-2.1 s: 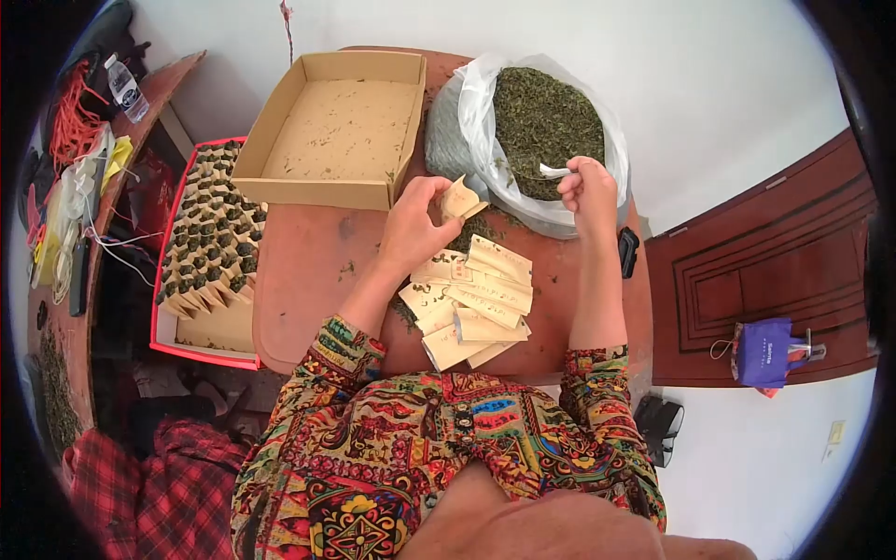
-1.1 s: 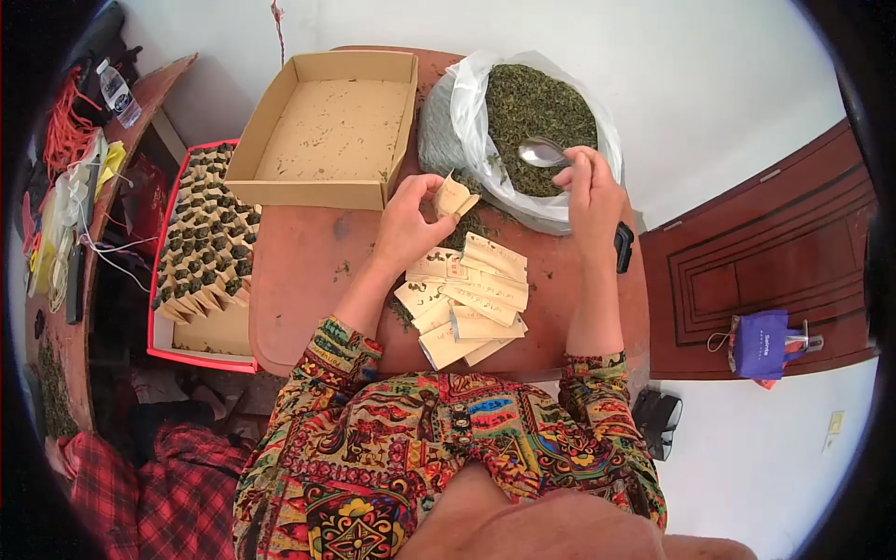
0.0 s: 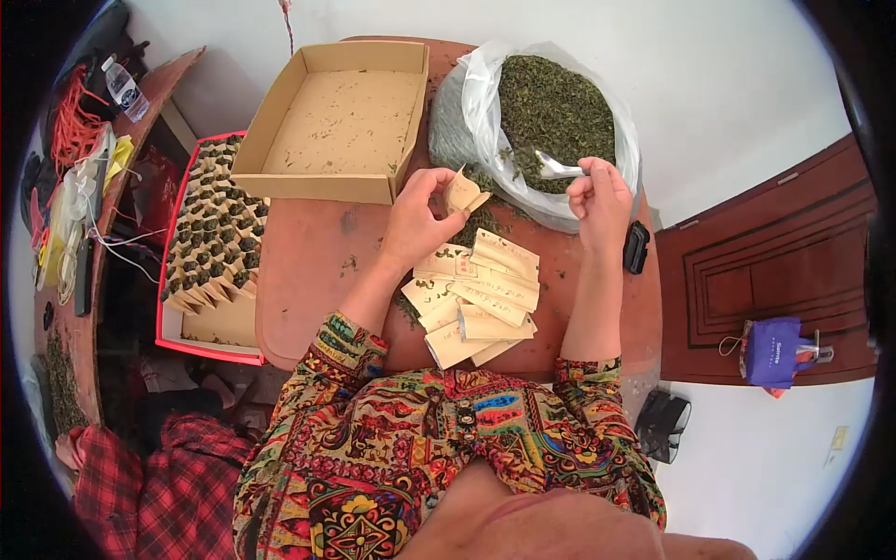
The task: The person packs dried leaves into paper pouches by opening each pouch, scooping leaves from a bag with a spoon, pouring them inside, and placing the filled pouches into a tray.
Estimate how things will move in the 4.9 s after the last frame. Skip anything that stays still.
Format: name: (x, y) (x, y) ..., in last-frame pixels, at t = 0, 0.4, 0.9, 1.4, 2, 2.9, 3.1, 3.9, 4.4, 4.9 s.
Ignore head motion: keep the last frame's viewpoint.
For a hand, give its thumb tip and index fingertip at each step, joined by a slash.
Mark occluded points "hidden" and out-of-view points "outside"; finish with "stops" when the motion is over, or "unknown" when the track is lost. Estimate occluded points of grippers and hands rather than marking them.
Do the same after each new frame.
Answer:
metal spoon: (559, 169) (496, 182) (487, 183) (556, 153) (535, 177) (532, 179) (531, 178) hidden hidden hidden
kraft paper pouch: (465, 195) (465, 192) (463, 195) (458, 193) (348, 223) (230, 291) (231, 291) hidden hidden hidden
kraft paper pouch: (505, 253) (505, 253) (505, 253) (505, 253) (505, 253) (505, 253) (505, 253) (505, 253) (497, 247) (452, 219)
left hand: (465, 212)/(455, 180) (464, 212)/(453, 179) (460, 209)/(450, 178) (457, 211)/(447, 178) (359, 251)/(332, 208) (240, 293)/(221, 289) (241, 293)/(219, 289) (442, 265)/(452, 231) (481, 258)/(501, 223) (432, 230)/(454, 190)
right hand: (598, 161)/(582, 162) (518, 182)/(510, 180) (506, 196)/(500, 184) (582, 170)/(571, 160) (549, 173)/(543, 168) stops

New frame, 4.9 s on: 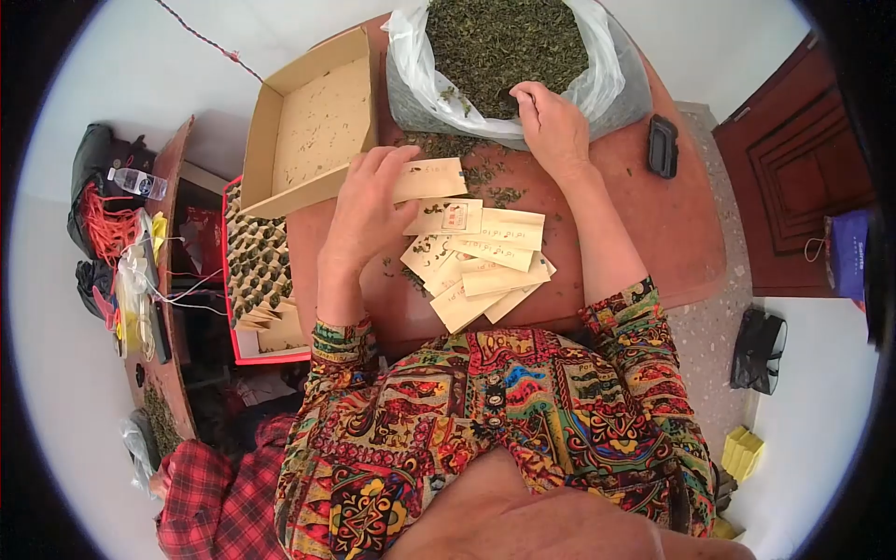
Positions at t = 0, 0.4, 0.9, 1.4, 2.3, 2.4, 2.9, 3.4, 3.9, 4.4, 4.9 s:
metal spoon: hidden (483, 123) (457, 150) (469, 134) (458, 149) (457, 148) (467, 148) (452, 153) (527, 90) (516, 90) (532, 81)
kraft paper pouch: (428, 179) (421, 172) (432, 159) (425, 161) (434, 157) (439, 157) (449, 160) (451, 165) (451, 157) (447, 153) (447, 151)
left hand: (409, 198)/(413, 151) (405, 187)/(418, 138) (445, 181)/(417, 120) (447, 174)/(422, 128) (443, 174)/(420, 126) (444, 174)/(421, 129) (447, 178)/(435, 145) (450, 181)/(437, 147) (449, 179)/(433, 145) (443, 174)/(428, 141) (445, 172)/(426, 141)
right hand: (521, 94)/(518, 93) (510, 111)/(496, 109) (471, 143)/(467, 137) (489, 119)/(483, 121) (484, 138)/(480, 142) (481, 141)/(477, 145) (490, 121)/(481, 138) (477, 147)/(471, 149) (573, 80)/(552, 81) (529, 73)/(519, 79) (559, 62)/(544, 67)

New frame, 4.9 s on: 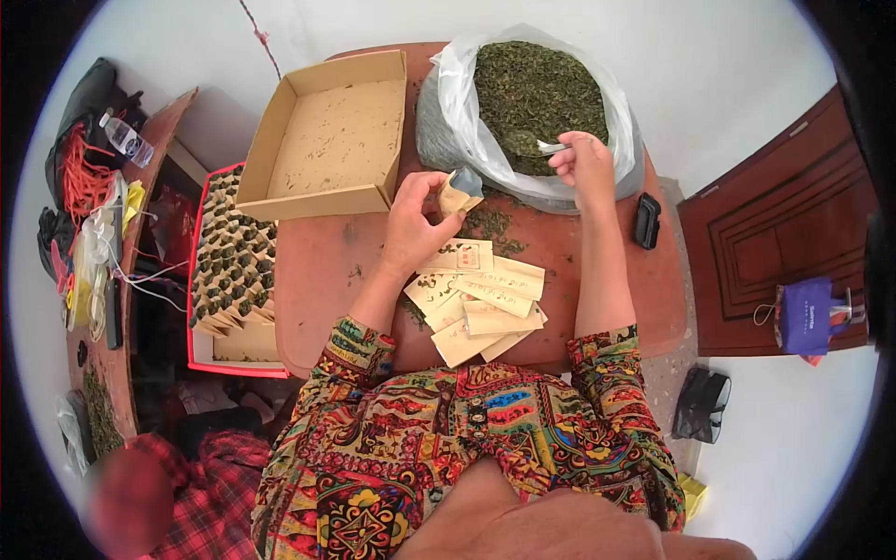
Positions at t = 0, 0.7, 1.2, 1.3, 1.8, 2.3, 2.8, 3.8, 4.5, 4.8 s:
metal spoon: (549, 147) (492, 173) (560, 146) (568, 161) (547, 165) (541, 147) (486, 171) (538, 157) (529, 148) (541, 144)
right hand: (576, 135)/(562, 137) (513, 143)/(501, 153) (586, 131)/(577, 134) (585, 139)/(580, 144) (566, 145)/(551, 148) (573, 127)/(558, 133) (501, 141)/(493, 150) (564, 136)/(549, 142) (560, 128)/(546, 136) (576, 129)/(562, 134)

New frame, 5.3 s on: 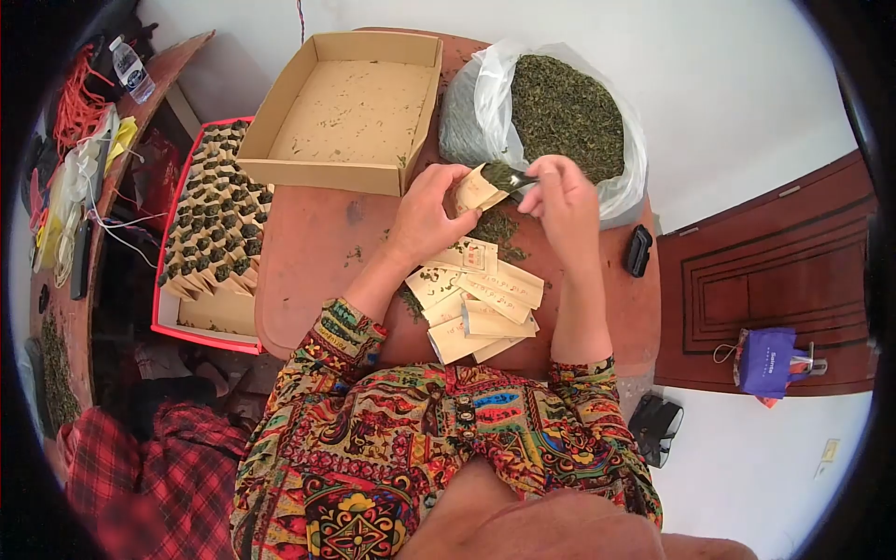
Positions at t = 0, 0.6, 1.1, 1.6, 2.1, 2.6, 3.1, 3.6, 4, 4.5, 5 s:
metal spoon: (517, 181) (507, 179) (558, 152) (544, 175) (549, 181) (550, 182) (550, 182) (547, 181) (542, 181) stops
kraft paper pouch: (477, 190) (475, 188) (474, 191) (454, 177) (246, 273) (197, 291) (211, 282) hidden hidden hidden hidden
kraft paper pouch: (466, 255) (466, 255) (466, 255) (466, 255) (466, 255) (466, 255) (466, 255) (466, 255) (466, 255) (461, 248) (459, 216)
left hand: (471, 210)/(465, 171) (471, 208)/(463, 170) (471, 209)/(465, 171) (457, 202)/(443, 158) (269, 289)/(235, 250) (211, 293)/(194, 285) (230, 287)/(210, 278) (215, 291)/(194, 285) (314, 241)/(304, 210) (437, 260)/(452, 223) (446, 217)/(478, 174)
right hand: (545, 163)/(530, 171) (534, 179)/(521, 177) (587, 164)/(574, 158) (565, 165)/(555, 165) (561, 168)/(555, 168) stops

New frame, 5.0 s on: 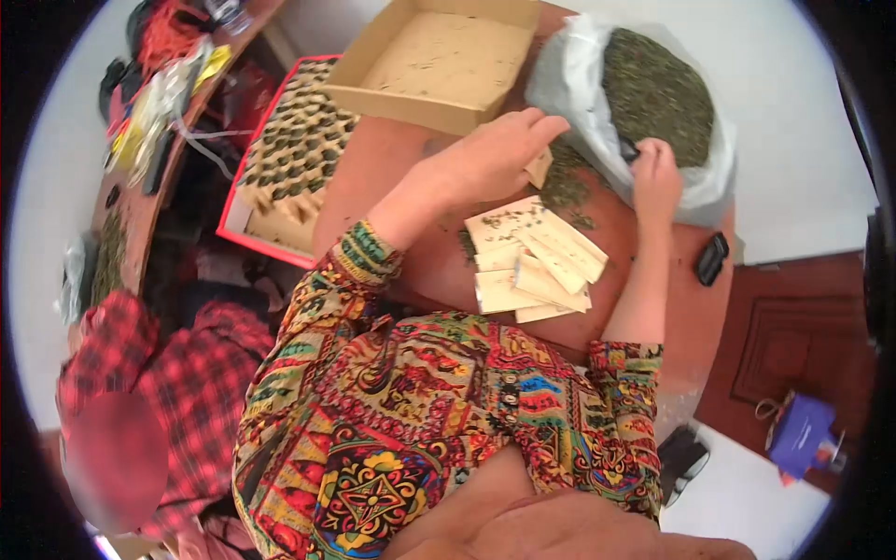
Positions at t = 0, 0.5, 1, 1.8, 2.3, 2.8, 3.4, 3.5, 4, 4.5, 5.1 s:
metal spoon: (631, 151) (649, 142) (633, 163) (657, 149) (581, 181) (583, 158) (612, 148) (604, 149) (593, 155) (593, 158) (598, 164)
kraft paper pouch: (538, 167) (561, 175) (558, 174) (561, 176) (565, 169) (562, 163) (545, 143) (548, 146) (556, 156) stops
left hand: (525, 165)/(564, 126) (551, 166)/(606, 139) (548, 167)/(602, 134) (546, 173)/(605, 138) (554, 188)/(604, 134) (557, 191)/(566, 141) (537, 161)/(550, 119) (537, 162)/(552, 122) (548, 174)/(559, 130) (547, 174)/(555, 135) (554, 182)/(558, 141)
right hand: (649, 146)/(642, 145) (672, 145)/(662, 144) (665, 158)/(654, 168) (699, 162)/(682, 160) (598, 164)/(598, 172) (591, 169)/(589, 174) (651, 157)/(634, 159) (638, 156)/(626, 160) (615, 152)/(607, 162) (624, 144)/(607, 158) (635, 141)/(618, 161)

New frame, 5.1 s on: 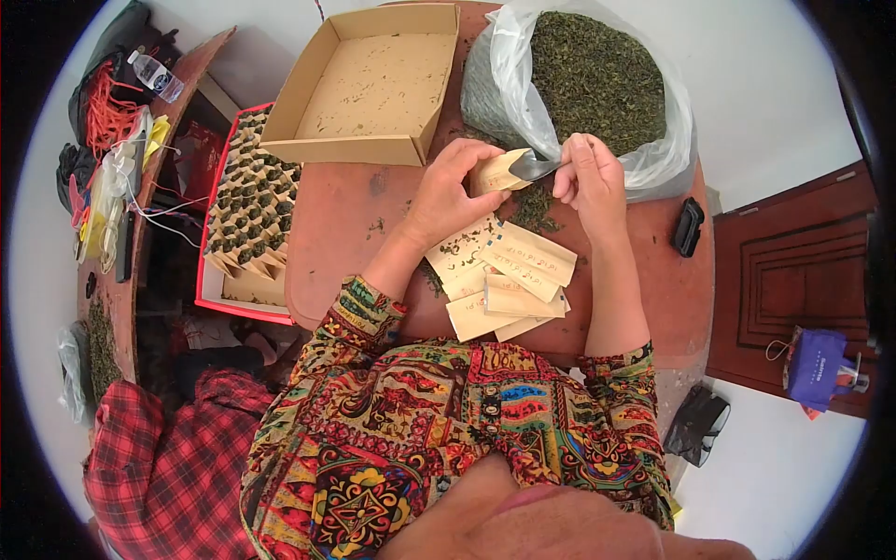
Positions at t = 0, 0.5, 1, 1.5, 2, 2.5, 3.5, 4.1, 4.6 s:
metal spoon: (542, 168) (534, 166) (543, 159) (544, 164) (526, 168) (538, 166) (569, 150) (526, 166) (524, 166)
left hand: (502, 195)/(497, 153) (492, 191)/(492, 153) (491, 189)/(490, 151) (494, 192)/(494, 154) (486, 186)/(486, 149) (485, 184)/(490, 145) (487, 179)/(482, 141) (490, 189)/(485, 150) (503, 198)/(498, 150)
right hand: (575, 137)/(561, 160) (564, 154)/(551, 167) (578, 154)/(561, 161) (577, 161)/(563, 168) (547, 176)/(545, 176) (564, 153)/(556, 164) (615, 151)/(597, 159) (544, 165)/(546, 170) (531, 165)/(529, 170)

